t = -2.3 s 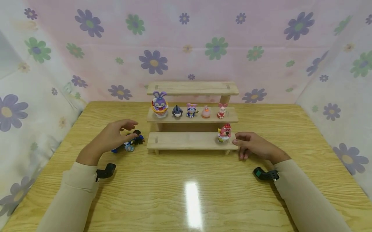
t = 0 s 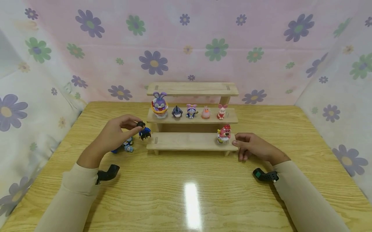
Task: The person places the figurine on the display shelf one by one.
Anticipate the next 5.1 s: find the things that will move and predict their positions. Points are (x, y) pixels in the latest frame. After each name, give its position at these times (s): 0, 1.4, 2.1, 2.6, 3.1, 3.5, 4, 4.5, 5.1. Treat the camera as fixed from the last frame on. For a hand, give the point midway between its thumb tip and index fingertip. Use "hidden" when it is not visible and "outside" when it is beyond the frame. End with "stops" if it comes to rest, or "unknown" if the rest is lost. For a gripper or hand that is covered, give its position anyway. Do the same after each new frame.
black-haired toy figure in blue jacket: (144, 131) (192, 135) (203, 136) (206, 137) stops
left hand: (145, 125) (197, 131) (209, 132) (212, 132) (212, 134) (213, 133) (212, 133) (205, 129) (176, 130)

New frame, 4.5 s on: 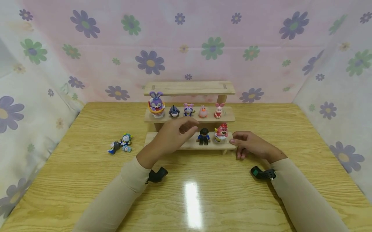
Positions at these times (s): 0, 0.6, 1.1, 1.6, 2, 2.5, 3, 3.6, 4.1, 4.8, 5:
figurine with teal and yellow hat: (126, 140) (126, 140) (126, 140) (126, 140) (126, 140) (126, 140) (126, 138) (125, 137) (124, 129) (122, 115) (125, 114)
left hand: (201, 128) (173, 129) (143, 124) (132, 124) (131, 132) (131, 135) (131, 136) (132, 136) (130, 126) (127, 112) (130, 112)

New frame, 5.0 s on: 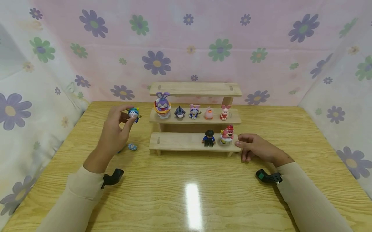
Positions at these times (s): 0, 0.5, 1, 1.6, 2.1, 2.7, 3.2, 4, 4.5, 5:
figurine with teal and yellow hat: (133, 115) (150, 118) (174, 123) (192, 124) (195, 134) (194, 138) stops
left hand: (137, 112) (154, 117) (179, 121) (198, 124) (201, 134) (201, 138) (201, 137) (195, 138) (182, 138) (172, 138)

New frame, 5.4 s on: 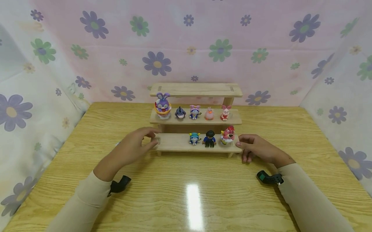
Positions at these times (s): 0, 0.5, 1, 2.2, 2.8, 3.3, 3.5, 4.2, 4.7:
figurine with dark gray hat: (120, 148) (120, 148) (120, 148) (126, 145) (125, 145) (125, 142) (126, 141) (123, 125) (125, 119)
left hand: (162, 138) (145, 132) (127, 132) (131, 142) (132, 143) (131, 140) (132, 139) (128, 122) (131, 116)

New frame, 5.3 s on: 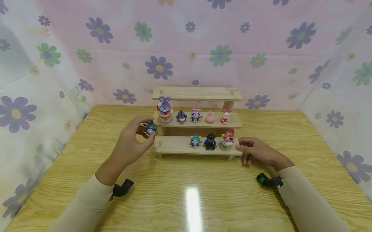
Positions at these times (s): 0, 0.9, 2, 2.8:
figurine with dark gray hat: (151, 129) (176, 142) stops
left hand: (157, 127) (183, 141) (155, 137) (140, 153)

